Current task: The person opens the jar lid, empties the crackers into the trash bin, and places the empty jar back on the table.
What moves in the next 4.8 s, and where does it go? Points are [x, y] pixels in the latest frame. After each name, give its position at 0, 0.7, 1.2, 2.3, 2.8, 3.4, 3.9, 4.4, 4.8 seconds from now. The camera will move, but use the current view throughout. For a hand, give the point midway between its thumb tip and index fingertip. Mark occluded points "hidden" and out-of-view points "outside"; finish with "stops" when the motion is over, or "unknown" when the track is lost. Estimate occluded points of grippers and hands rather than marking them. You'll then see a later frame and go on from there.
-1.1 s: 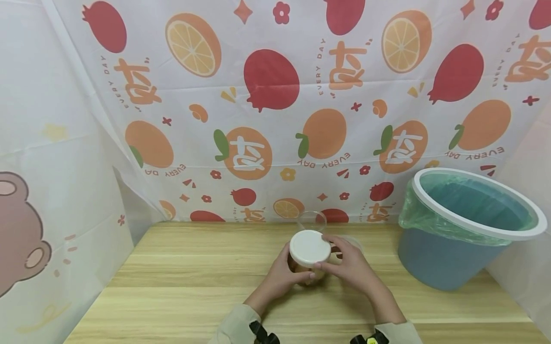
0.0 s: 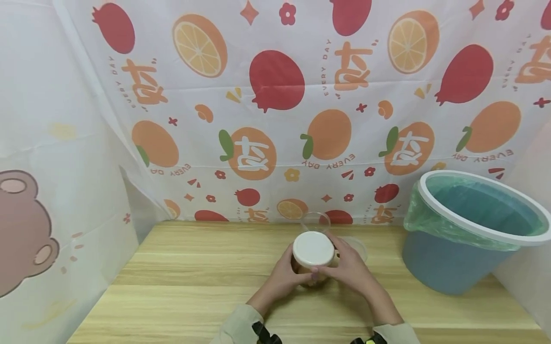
white round jar lid: [313, 248] [313, 250] [314, 248] [322, 243] [330, 245] [346, 254] [352, 253] [354, 255] [354, 260]
right hand: [305, 251] [300, 251] [299, 249] [309, 243] [317, 245] [333, 253] [339, 253] [343, 255] [341, 259]

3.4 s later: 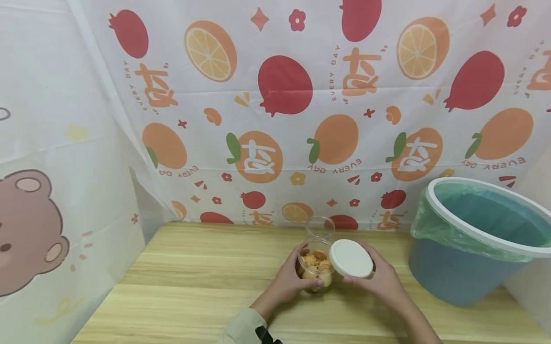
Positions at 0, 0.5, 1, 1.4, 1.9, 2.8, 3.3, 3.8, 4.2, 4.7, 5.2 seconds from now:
white round jar lid: [351, 259] [358, 258] [360, 260] [359, 265] [357, 269] stops
right hand: [338, 258] [345, 258] [348, 260] [346, 264] [345, 269] stops

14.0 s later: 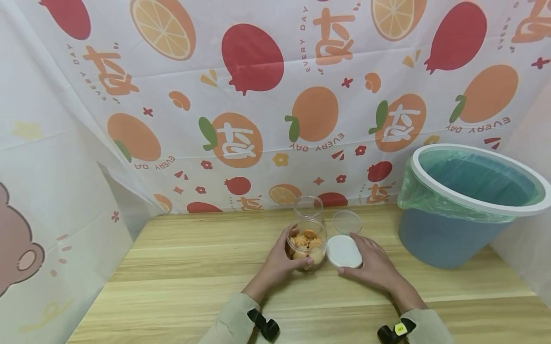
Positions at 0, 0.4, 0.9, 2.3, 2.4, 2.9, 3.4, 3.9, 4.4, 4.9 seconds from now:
right hand: [331, 252] [331, 251] [333, 242] [432, 192] [445, 185] [493, 178] [522, 181] [521, 186] [514, 185] [510, 185]

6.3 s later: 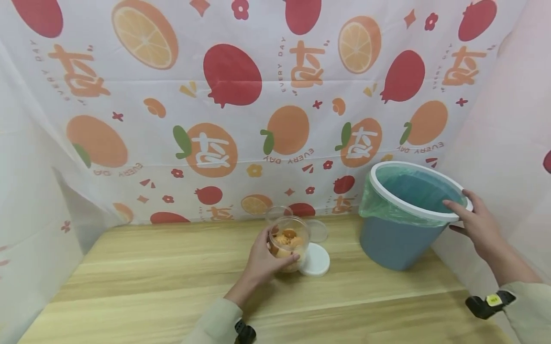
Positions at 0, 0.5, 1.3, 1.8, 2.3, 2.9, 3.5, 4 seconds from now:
clear plastic cracker jar: [288, 244] [303, 235] [336, 195] [354, 172] [370, 168] [379, 163] [384, 162] [392, 163]
bunch of orange crackers: [288, 242] [303, 235] [331, 198] [348, 177] [367, 175] [380, 178] [393, 181] hidden
left hand: [275, 239] [287, 229] [322, 191] [341, 170] [357, 164] [365, 162] [379, 162] [384, 164]

